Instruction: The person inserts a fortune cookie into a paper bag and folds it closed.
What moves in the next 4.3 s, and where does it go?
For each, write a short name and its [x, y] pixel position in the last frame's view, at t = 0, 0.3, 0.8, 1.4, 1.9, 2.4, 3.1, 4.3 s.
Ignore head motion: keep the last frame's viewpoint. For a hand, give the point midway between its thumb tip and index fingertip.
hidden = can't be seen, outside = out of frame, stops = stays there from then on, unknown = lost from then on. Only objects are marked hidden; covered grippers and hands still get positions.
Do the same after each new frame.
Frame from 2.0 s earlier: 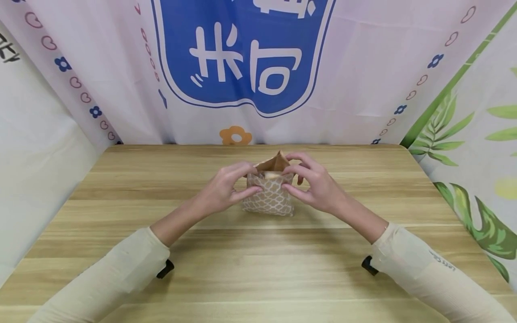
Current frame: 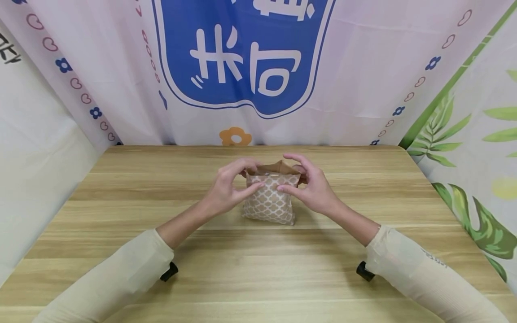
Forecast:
brown and white patterned paper bag: [270, 195] [271, 195] [271, 196] [269, 197] [270, 198] [271, 198] [271, 199] [269, 207]
right hand: [274, 172] [274, 173] [274, 176] [279, 180] [278, 183] [281, 188] [278, 177] [274, 180]

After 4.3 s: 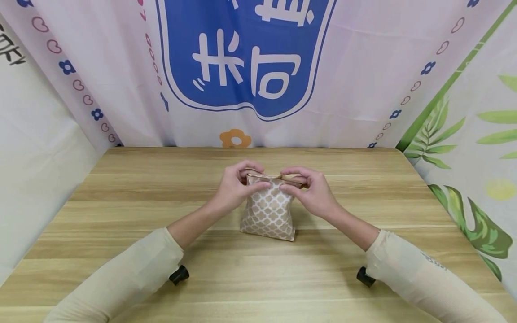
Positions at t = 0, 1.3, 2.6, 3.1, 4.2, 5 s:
right hand: [274, 181] [276, 183] [277, 178] [278, 180] [284, 185] [280, 178]

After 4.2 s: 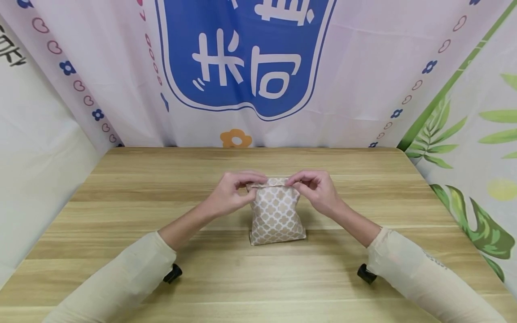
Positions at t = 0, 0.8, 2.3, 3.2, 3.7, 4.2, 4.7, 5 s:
brown and white patterned paper bag: [275, 212] [271, 207] [270, 204] [269, 201] [270, 203] stops
left hand: [254, 186] [256, 179] [256, 184] [252, 176] [256, 178] [260, 178] stops
right hand: [284, 185] [280, 178] [275, 179] [276, 176] [276, 176] [275, 178] [277, 174] [278, 180]

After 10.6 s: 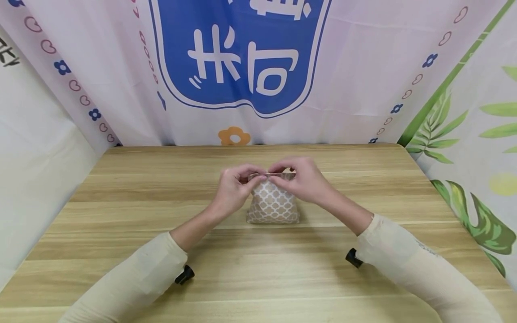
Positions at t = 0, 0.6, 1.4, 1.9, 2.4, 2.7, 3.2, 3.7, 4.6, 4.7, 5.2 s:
right hand: [262, 176] [267, 178] [275, 178] [278, 177] [281, 178] [281, 178] [282, 177] [269, 176] [272, 177] stops

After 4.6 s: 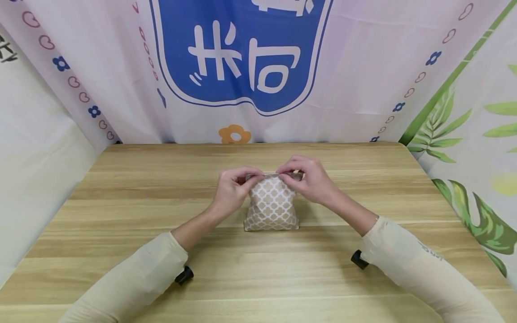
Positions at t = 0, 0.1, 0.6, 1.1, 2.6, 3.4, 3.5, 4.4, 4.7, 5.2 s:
right hand: [272, 175] [273, 176] [276, 177] [279, 178] [285, 178] stops

